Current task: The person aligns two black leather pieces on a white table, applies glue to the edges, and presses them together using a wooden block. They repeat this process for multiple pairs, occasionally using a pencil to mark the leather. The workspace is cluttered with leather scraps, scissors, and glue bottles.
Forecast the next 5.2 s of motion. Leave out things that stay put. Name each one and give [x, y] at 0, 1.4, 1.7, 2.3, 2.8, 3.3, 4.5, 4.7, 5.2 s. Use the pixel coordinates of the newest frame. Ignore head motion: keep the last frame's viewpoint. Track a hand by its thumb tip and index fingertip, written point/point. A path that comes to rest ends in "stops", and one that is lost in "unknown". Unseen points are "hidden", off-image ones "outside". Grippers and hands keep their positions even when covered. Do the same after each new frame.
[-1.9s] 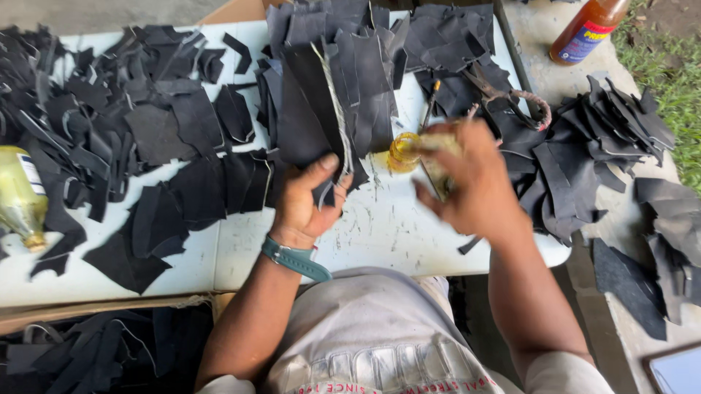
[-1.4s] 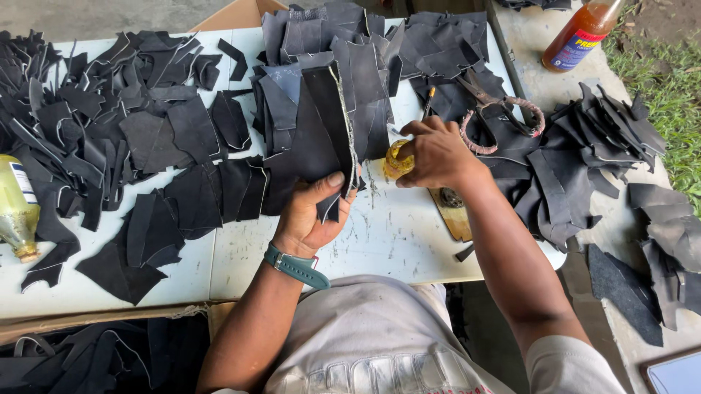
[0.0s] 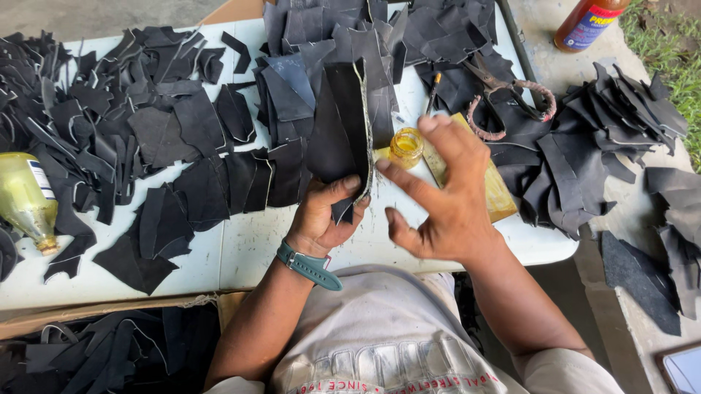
small black leather piece: [338, 134] [347, 138] [347, 142] [345, 139] [346, 141] [363, 157] [362, 165] [362, 159] [360, 156]
left hand: [355, 178]/[355, 161] [357, 185]/[361, 175] [357, 189]/[367, 177] [356, 185]/[358, 164] [355, 183]/[364, 176] [360, 204]/[374, 195] [361, 210]/[372, 200] [360, 202]/[372, 199] [362, 196]/[373, 197]
right hand: [386, 205]/[381, 162] [389, 214]/[383, 170] [405, 195]/[400, 144] [390, 222]/[379, 189] [383, 243]/[374, 204] [409, 206]/[404, 159] [418, 181]/[413, 134] [408, 199]/[397, 162] [419, 185]/[414, 138]

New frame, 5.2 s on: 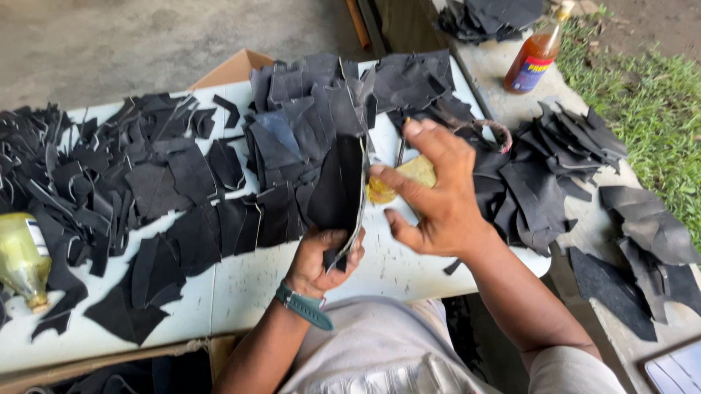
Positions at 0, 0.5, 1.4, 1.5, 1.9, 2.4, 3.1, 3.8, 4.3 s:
small black leather piece: [336, 193] [327, 184] [362, 239] [365, 240] [356, 245] stops
wide black leather piece: hidden hidden [357, 213] [359, 214] [333, 223] stops
small yellow glue jar: [380, 189] [380, 189] [380, 189] [380, 189] [387, 180] [373, 241] [359, 207] [350, 194] [380, 134]
glue-crusted jar lid: hidden hidden [400, 173] [386, 176] [391, 168] [388, 234] [363, 183] [379, 176] [386, 119]
left hand: [341, 229]/[352, 229] [341, 217]/[344, 210] [344, 263]/[322, 232] [347, 262]/[321, 232] [336, 268]/[297, 214] [381, 274]/[375, 241] [381, 218]/[357, 175] [379, 215]/[328, 145] [321, 215]/[308, 196]
right hand: [387, 213]/[377, 172] [366, 251]/[353, 227] [403, 193]/[403, 161] [388, 190]/[386, 160] [385, 184]/[397, 155] [390, 271]/[385, 223] [364, 206]/[379, 188] [370, 199]/[384, 137] [374, 141]/[395, 89]

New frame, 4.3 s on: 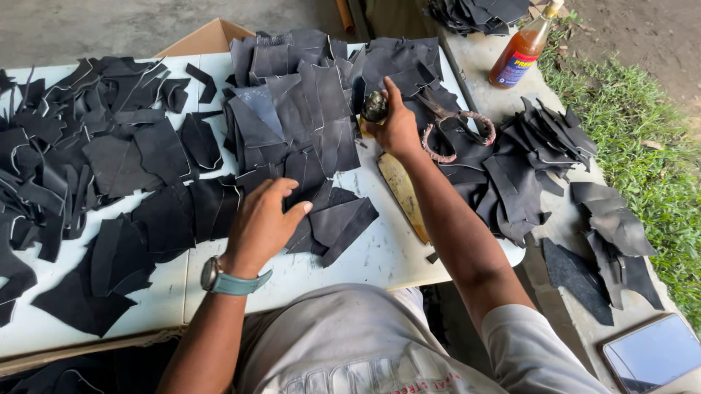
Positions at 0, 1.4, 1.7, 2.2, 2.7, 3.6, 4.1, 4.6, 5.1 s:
small black leather piece: [343, 225] [324, 254] [350, 210] [319, 228] [305, 235] [303, 241] [291, 256] [295, 255] [292, 248]
wide black leather piece: [314, 213] [361, 231] [355, 254] [379, 234] [359, 234] [359, 234] [358, 263] [349, 207] [363, 262]
flat yellow template board: [403, 197] [403, 197] [403, 197] [403, 197] [400, 189] [365, 171] [320, 227] [329, 223] [337, 218]
left hand: [307, 205]/[293, 185] [349, 222]/[353, 205] [330, 198]/[337, 183] [311, 232]/[324, 215] [304, 229]/[305, 221] [270, 200]/[299, 216] [297, 225]/[307, 226] [295, 237]/[301, 223] [294, 233]/[301, 218]
right hand: [361, 129]/[387, 76] [406, 172]/[385, 162] [412, 215]/[374, 171] [372, 211]/[353, 161] [412, 197]/[424, 154] [424, 186]/[421, 165] [361, 218]/[358, 207] [389, 237]/[377, 200] [379, 232]/[376, 200]

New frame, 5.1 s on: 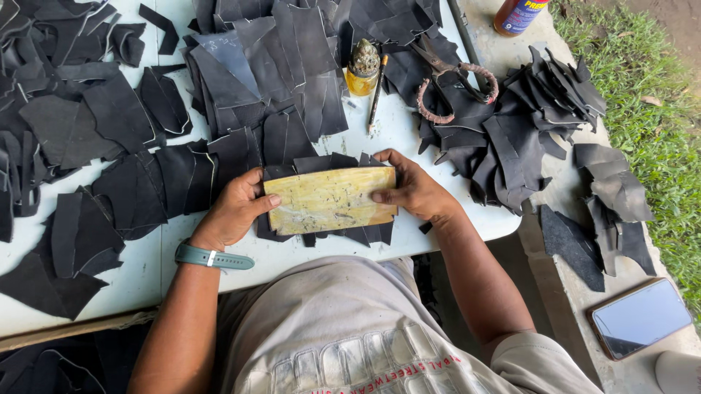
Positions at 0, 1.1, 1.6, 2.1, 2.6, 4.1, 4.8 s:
small black leather piece: [278, 214] [276, 221] [294, 238] [294, 238] [294, 238] [288, 236] [289, 234]
left hand: [280, 198]/[287, 181] [282, 207]/[282, 187] [284, 185]/[293, 176] [282, 181]/[292, 175] [288, 200]/[290, 168] stops
right hand: [374, 197]/[371, 161] [376, 199]/[367, 171] [377, 170]/[368, 157] [378, 164]/[368, 149] [374, 183]/[368, 152] [380, 174]/[373, 161] [379, 172]/[373, 157]

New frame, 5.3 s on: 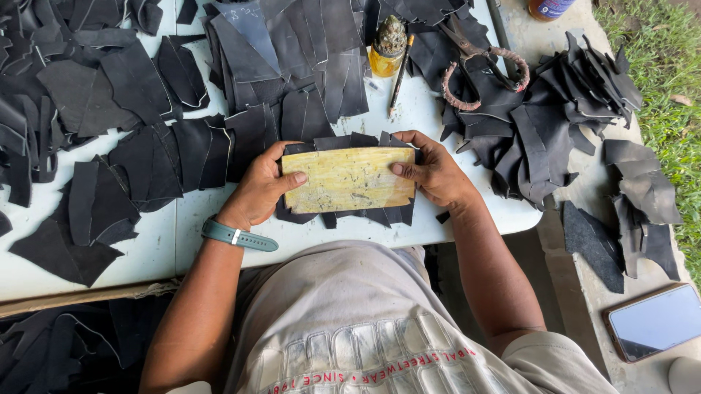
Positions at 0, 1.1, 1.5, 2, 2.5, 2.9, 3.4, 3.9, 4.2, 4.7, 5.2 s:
small black leather piece: [301, 212] [303, 186] [303, 192] [304, 197] stops
wide black leather piece: [376, 213] [364, 190] [364, 190] [364, 194] [366, 196] [366, 197] [366, 198] [363, 197] stops
flat yellow template board: [348, 180] [451, 157] [445, 159] stops
left hand: [307, 176]/[308, 150] [304, 195]/[310, 154] [312, 193]/[314, 158] [315, 182]/[306, 157] [313, 163]/[315, 164] [312, 162]/[313, 162] [312, 162]/[312, 163] [312, 169]/[313, 165] [315, 185]/[309, 162] [315, 194]/[311, 156] [314, 184]/[305, 156]
right hand: [394, 166]/[388, 140] [489, 148]/[513, 117] [353, 185]/[351, 113] [333, 176]/[330, 151] [328, 167]/[328, 156] [328, 167]/[327, 156] [327, 166]/[326, 156] [324, 168]/[322, 161] [326, 178]/[318, 147] [325, 181]/[314, 144] [338, 196]/[310, 150]

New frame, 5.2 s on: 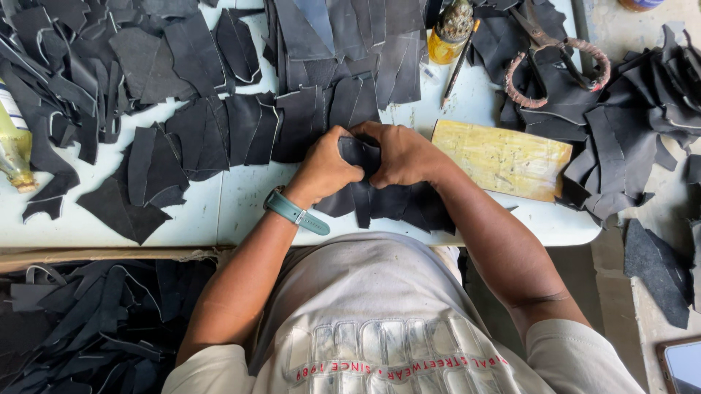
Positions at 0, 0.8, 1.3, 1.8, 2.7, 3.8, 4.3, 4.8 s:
small black leather piece: [347, 188] [347, 166] [346, 163] [350, 190] [346, 198] [355, 198] stops
wide black leather piece: [405, 195] [394, 161] [392, 161] [401, 178] [402, 186] [406, 193] stops
left hand: [358, 171]/[352, 142] [361, 202]/[340, 148] [359, 197]/[340, 151] [350, 192]/[313, 131] [348, 184]/[348, 152] [349, 187]/[351, 161] [350, 189]/[352, 167] [350, 190]/[351, 167]
right hand: [382, 185]/[359, 136] [389, 213]/[381, 192] [386, 215]/[375, 199] [403, 229]/[390, 219] [364, 189]/[358, 150] [373, 160]/[373, 152] [371, 157]/[374, 150] [366, 158]/[376, 150]

